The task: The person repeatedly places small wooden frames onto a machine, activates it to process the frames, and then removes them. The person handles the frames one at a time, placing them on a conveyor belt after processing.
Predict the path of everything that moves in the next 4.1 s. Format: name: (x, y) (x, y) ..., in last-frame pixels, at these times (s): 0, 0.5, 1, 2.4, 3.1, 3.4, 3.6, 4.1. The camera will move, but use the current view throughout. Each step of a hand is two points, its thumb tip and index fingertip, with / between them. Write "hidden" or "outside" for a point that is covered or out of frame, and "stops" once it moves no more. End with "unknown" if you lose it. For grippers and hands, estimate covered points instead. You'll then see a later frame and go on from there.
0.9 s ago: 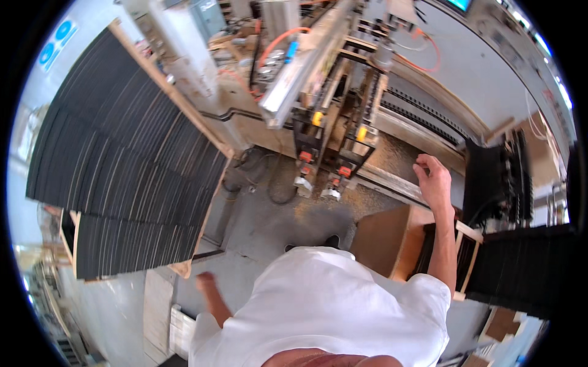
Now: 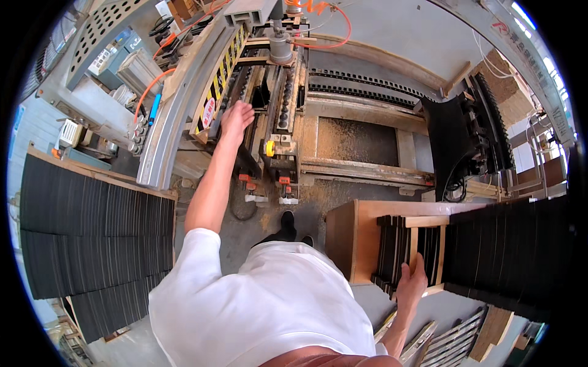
small wooden frame: (257, 51) (259, 55) (259, 77) (214, 194) (218, 200) (227, 193) (226, 194) (198, 229)
small wooden frame: (426, 255) (423, 197) (314, 85) (259, 59) (260, 49) (259, 50) (253, 51) (264, 47)
left hand: (239, 101)/(246, 104) (256, 59)/(262, 67) (260, 87)/(263, 90) (222, 221)/(222, 214) (221, 223)/(223, 219) (228, 216)/(230, 213) (227, 216)/(229, 215) (212, 240)/(209, 236)
right hand: (408, 266)/(421, 254) (411, 231)/(423, 218) (332, 117)/(328, 102) (260, 75)/(256, 72) (260, 63)/(259, 62) (260, 63)/(255, 59) (258, 63)/(253, 59) (259, 61)/(258, 56)

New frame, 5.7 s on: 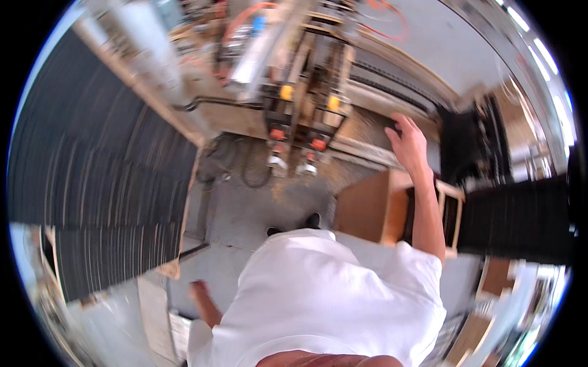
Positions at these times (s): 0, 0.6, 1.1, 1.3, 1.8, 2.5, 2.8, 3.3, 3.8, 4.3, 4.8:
small wooden frame: (329, 26) (329, 26) (329, 26) (329, 26) (320, 26) (321, 46) (319, 71) (272, 134) (267, 143) (277, 138) (271, 143)
small wooden frame: (447, 218) (450, 213) (468, 177) (456, 152) (414, 84) (328, 42) (323, 34) (318, 23) stops
left hand: (196, 281)/(195, 279) (272, 164)/(271, 163) (305, 65)/(304, 67) (311, 42)/(308, 49) (308, 36)/(308, 41) (308, 71)/(309, 69) (294, 102)/(294, 99) (258, 168)/(258, 165) (256, 172)/(257, 171) (266, 166)/(266, 166) (263, 168)/(262, 167)
right hand: (392, 131)/(396, 118) (428, 226)/(436, 222) (451, 204)/(457, 193) (442, 188)/(448, 176) (412, 130)/(413, 117) (326, 69)/(321, 59) (319, 54)/(313, 47) (316, 41)/(312, 37) (314, 31)/(312, 31) stops

